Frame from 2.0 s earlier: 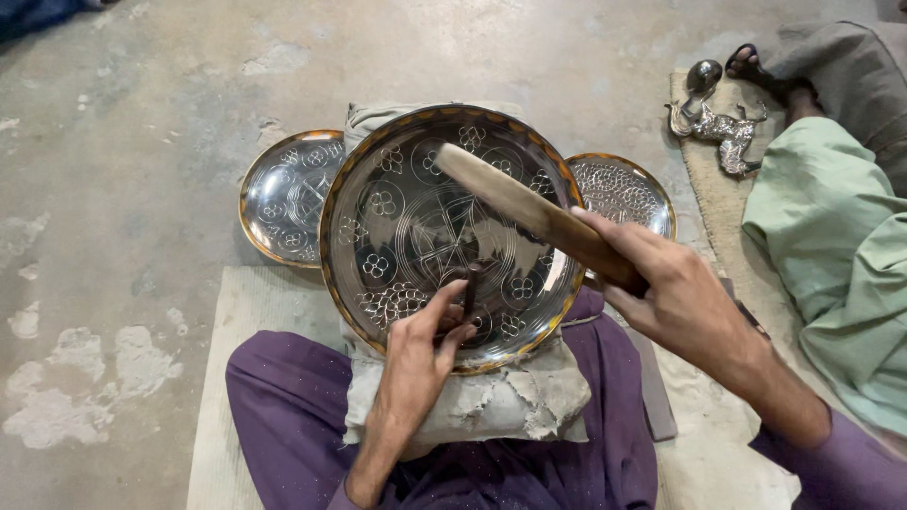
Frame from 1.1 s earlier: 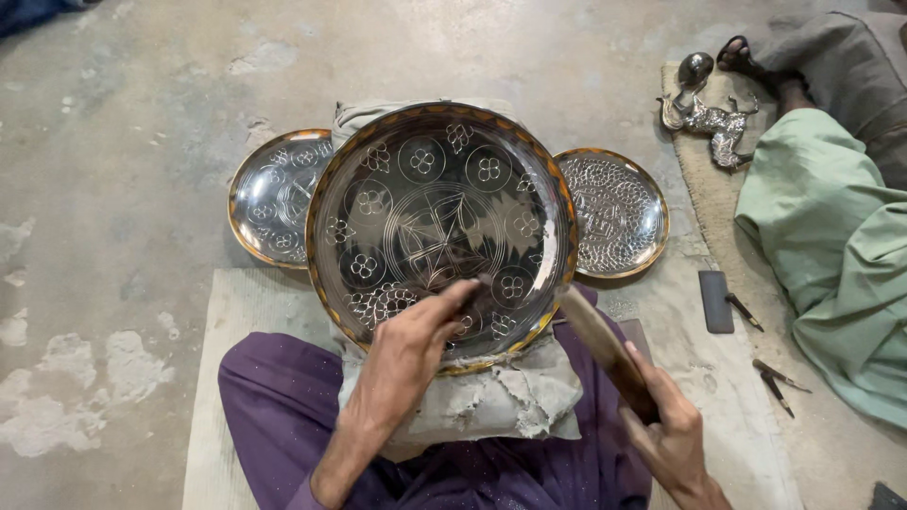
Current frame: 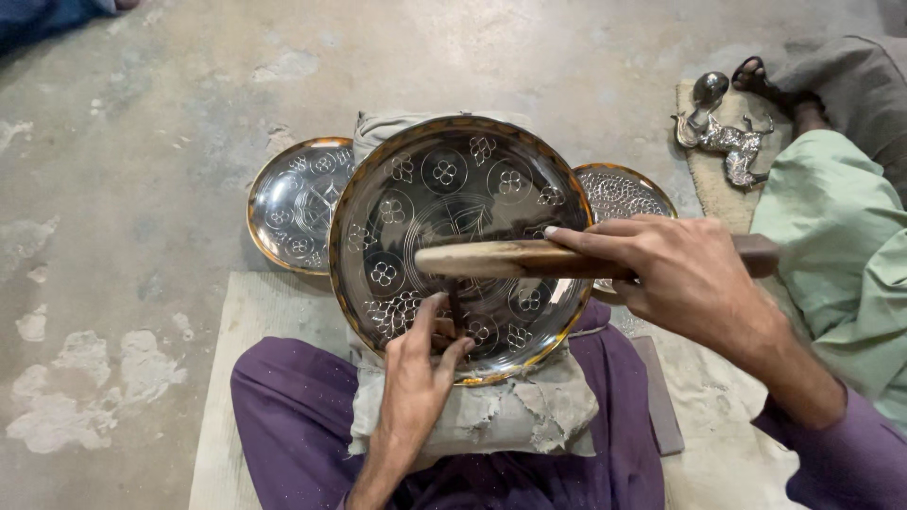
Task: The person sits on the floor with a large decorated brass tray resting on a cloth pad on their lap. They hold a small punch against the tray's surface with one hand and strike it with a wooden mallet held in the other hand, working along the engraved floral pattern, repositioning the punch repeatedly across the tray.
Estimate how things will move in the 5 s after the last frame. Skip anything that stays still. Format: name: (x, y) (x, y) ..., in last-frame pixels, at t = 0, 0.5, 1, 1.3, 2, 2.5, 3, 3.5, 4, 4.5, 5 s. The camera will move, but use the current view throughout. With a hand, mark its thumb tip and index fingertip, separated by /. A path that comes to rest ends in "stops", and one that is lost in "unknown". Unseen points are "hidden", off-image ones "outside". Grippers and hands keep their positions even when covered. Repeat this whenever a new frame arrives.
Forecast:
wooden mallet stick: (588, 258) (644, 302) (625, 318) (611, 273) (585, 269) (598, 260) (586, 254) (588, 256) (541, 231) (527, 224) (530, 224)
small dark metal punch: (456, 307) (500, 322) (476, 305) (480, 309) (456, 305) (468, 310) (454, 316) (443, 319) (438, 321) (444, 320) (451, 308)
left hand: (466, 338)/(449, 294) (485, 348)/(502, 299) (471, 344)/(468, 293) (470, 343)/(473, 293) (463, 343)/(449, 296) (474, 342)/(463, 291) (468, 344)/(443, 296) (465, 342)/(432, 302) (465, 342)/(430, 305) (470, 342)/(437, 307) (470, 339)/(448, 301)
right hand: (582, 294)/(547, 229) (643, 336)/(640, 269) (647, 350)/(609, 285) (641, 320)/(607, 241) (606, 305)/(568, 231) (611, 296)/(575, 231) (602, 271)/(538, 225) (605, 270)/(541, 226) (589, 262)/(527, 198) (580, 257)/(513, 180) (584, 260)/(526, 184)

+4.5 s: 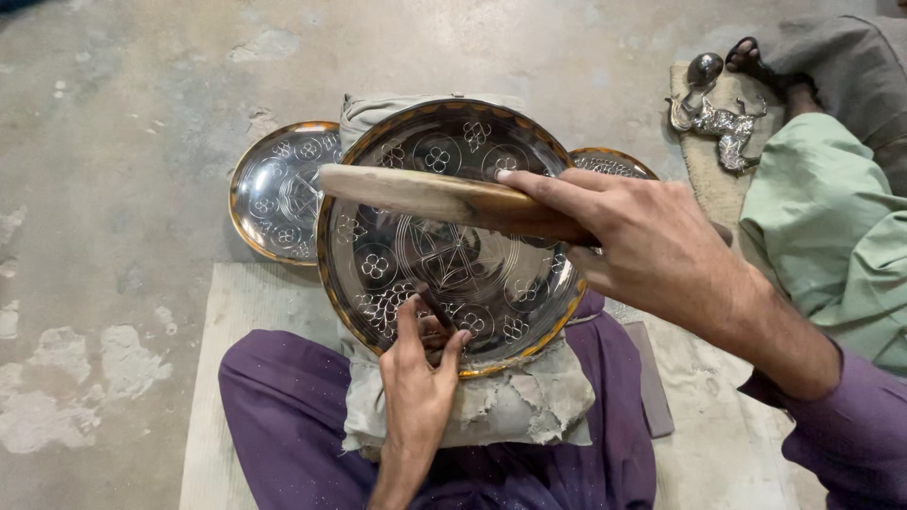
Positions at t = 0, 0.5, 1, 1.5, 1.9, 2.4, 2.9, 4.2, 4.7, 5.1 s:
wooden mallet stick: (522, 211) (524, 211) (581, 232) (593, 269) (636, 313) (632, 329) (603, 256) (549, 231) (529, 215) (569, 232)
small dark metal punch: (437, 309) (444, 297) (461, 297) (471, 301) (499, 316) (441, 295) (438, 306) (438, 314) (443, 308) (444, 308)
left hand: (464, 331)/(429, 296) (463, 328)/(440, 290) (466, 332)/(453, 279) (470, 332)/(464, 281) (485, 340)/(505, 289) (453, 329)/(433, 276) (460, 335)/(435, 292) (466, 332)/(438, 315) (470, 329)/(440, 298) (466, 331)/(439, 293)
right hand: (575, 245)/(507, 166) (579, 248)/(520, 170) (627, 267)/(583, 192) (626, 297)/(570, 233) (635, 360)/(641, 292) (640, 365)/(638, 298) (615, 272)/(571, 230) (569, 242)/(514, 203) (581, 245)/(511, 176) (587, 247)/(532, 214)

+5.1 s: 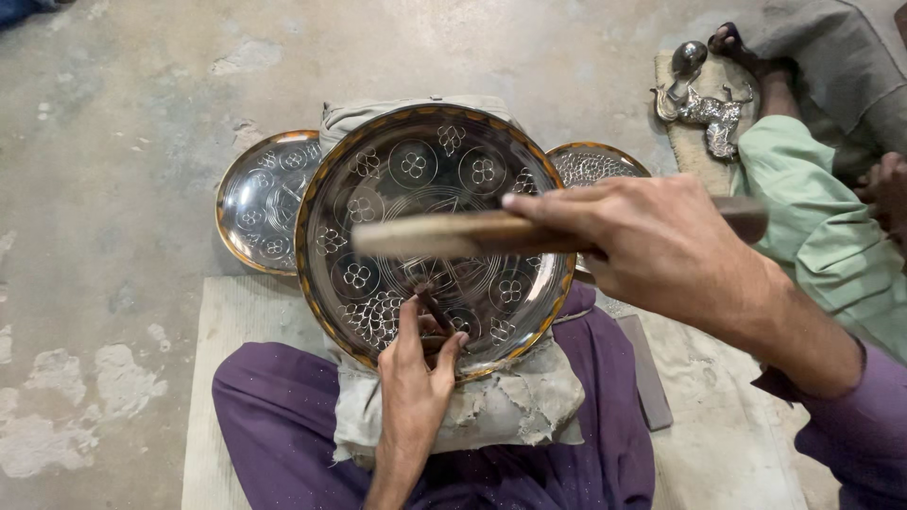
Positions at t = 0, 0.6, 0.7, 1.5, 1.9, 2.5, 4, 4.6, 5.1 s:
wooden mallet stick: (556, 229) (572, 239) (576, 245) (617, 374) (623, 379) (645, 385) (642, 384) (624, 397) (678, 412)
small dark metal punch: (437, 312) (461, 297) (470, 296) (514, 328) (519, 338) (519, 341) (528, 351) (526, 343) (530, 356)
left hand: (460, 333)/(431, 296) (470, 329)/(460, 284) (470, 333)/(464, 284) (489, 351)/(522, 308) (486, 356)/(525, 323) (481, 356)/(520, 325) (494, 365)/(533, 335) (494, 357)/(532, 326) (498, 355)/(535, 337)
right hand: (575, 244)/(517, 213) (588, 264)/(554, 208) (616, 284)/(574, 215) (628, 411)/(627, 349) (620, 408)/(639, 352) (621, 405)/(658, 358) (639, 390)/(657, 369) (630, 422)/(641, 390) (631, 404)/(649, 387)

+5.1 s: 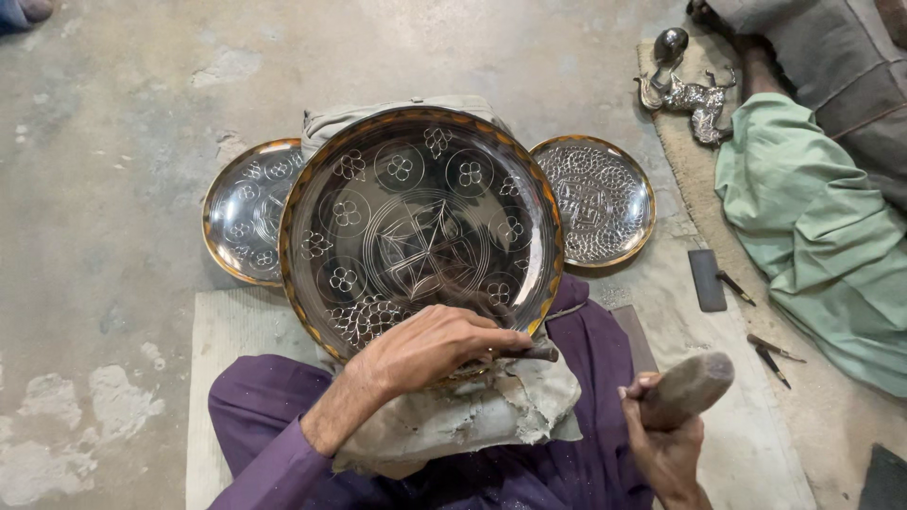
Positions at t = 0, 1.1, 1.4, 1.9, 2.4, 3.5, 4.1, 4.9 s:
wooden mallet stick: (677, 399) (637, 339) (580, 256) (563, 234) (600, 280) (679, 362) (636, 387) (623, 380)
small dark metal punch: (527, 353) (455, 299) (443, 299) (452, 302) (488, 310) (522, 340) (525, 337) (527, 346)
left hand: (495, 354)/(531, 334) (467, 330)/(451, 289) (463, 328)/(439, 291) (464, 333)/(445, 289) (478, 341)/(487, 292) (494, 359)/(523, 319) (497, 355)/(532, 319) (486, 349)/(528, 329)
right hand: (631, 394)/(648, 376) (625, 377)/(641, 328) (611, 298)/(597, 233) (583, 244)/(522, 208) (634, 307)/(605, 251) (641, 375)/(662, 345) (639, 418)/(652, 365) (642, 408)/(637, 364)

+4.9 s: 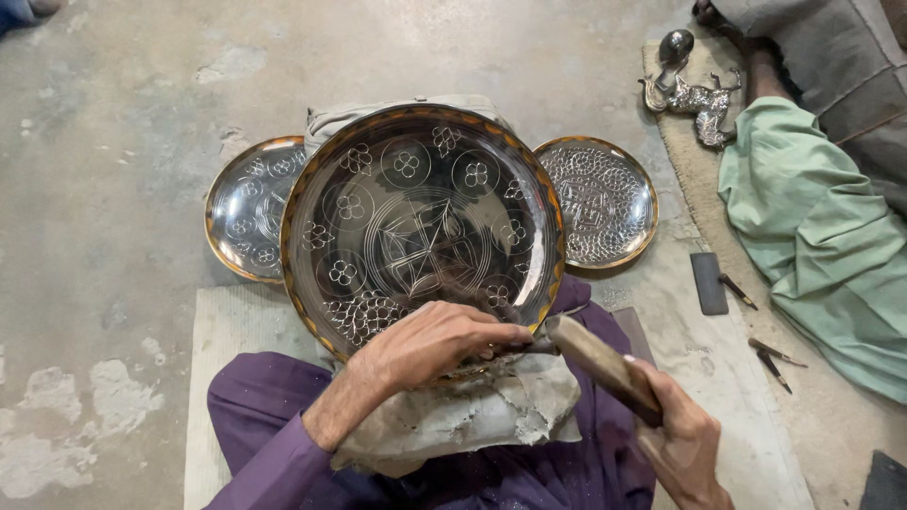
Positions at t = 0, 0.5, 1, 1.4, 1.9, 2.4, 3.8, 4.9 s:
wooden mallet stick: (624, 382) (637, 362) (659, 360) (618, 350) (634, 342) (571, 222) (605, 294) (641, 349)
small dark metal punch: (527, 347) (513, 326) (514, 325) (505, 322) (467, 293) (452, 294) (494, 310) (525, 331)
left hand: (487, 349)/(529, 330) (482, 350)/(519, 307) (482, 349)/(514, 307) (472, 351)/(506, 304) (467, 324)/(464, 272) (467, 327)/(445, 279) (481, 339)/(491, 287) (490, 344)/(532, 315)
right hand: (642, 410)/(637, 367) (635, 389)/(652, 344) (638, 377)/(651, 340) (641, 381)/(633, 335) (640, 379)/(638, 324) (610, 265)/(579, 191) (628, 317)/(603, 260) (601, 395)/(614, 385)

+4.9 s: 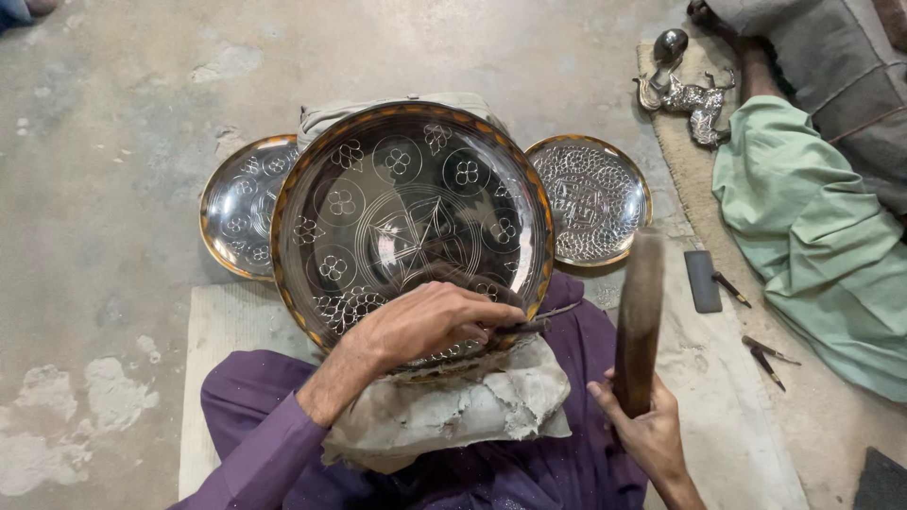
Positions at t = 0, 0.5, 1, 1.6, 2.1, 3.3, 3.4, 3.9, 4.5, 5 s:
wooden mallet stick: (636, 347) (595, 377) (599, 345) (636, 305) (600, 300) (470, 208) (525, 237) (555, 255) (616, 286) (641, 326)
small dark metal punch: (519, 329) (520, 345) (511, 318) (494, 306) (463, 290) (432, 300) (437, 299) (461, 292) (493, 301) (504, 324)
left hand: (484, 341)/(525, 313) (478, 337)/(528, 327) (464, 327)/(506, 299) (473, 332)/(494, 287) (455, 317)/(460, 269) (452, 321)/(424, 289) (451, 316)/(434, 290) (460, 321)/(454, 274) (468, 329)/(491, 284) (454, 343)/(505, 304)
right hand: (597, 394)/(609, 383) (598, 401)/(607, 374) (605, 381)/(616, 350) (607, 348)/(618, 323) (611, 345)/(620, 298) (550, 230)/(497, 167) (564, 237)/(515, 208) (616, 268)/(572, 224) (612, 323)/(616, 289) (605, 348)/(618, 321)

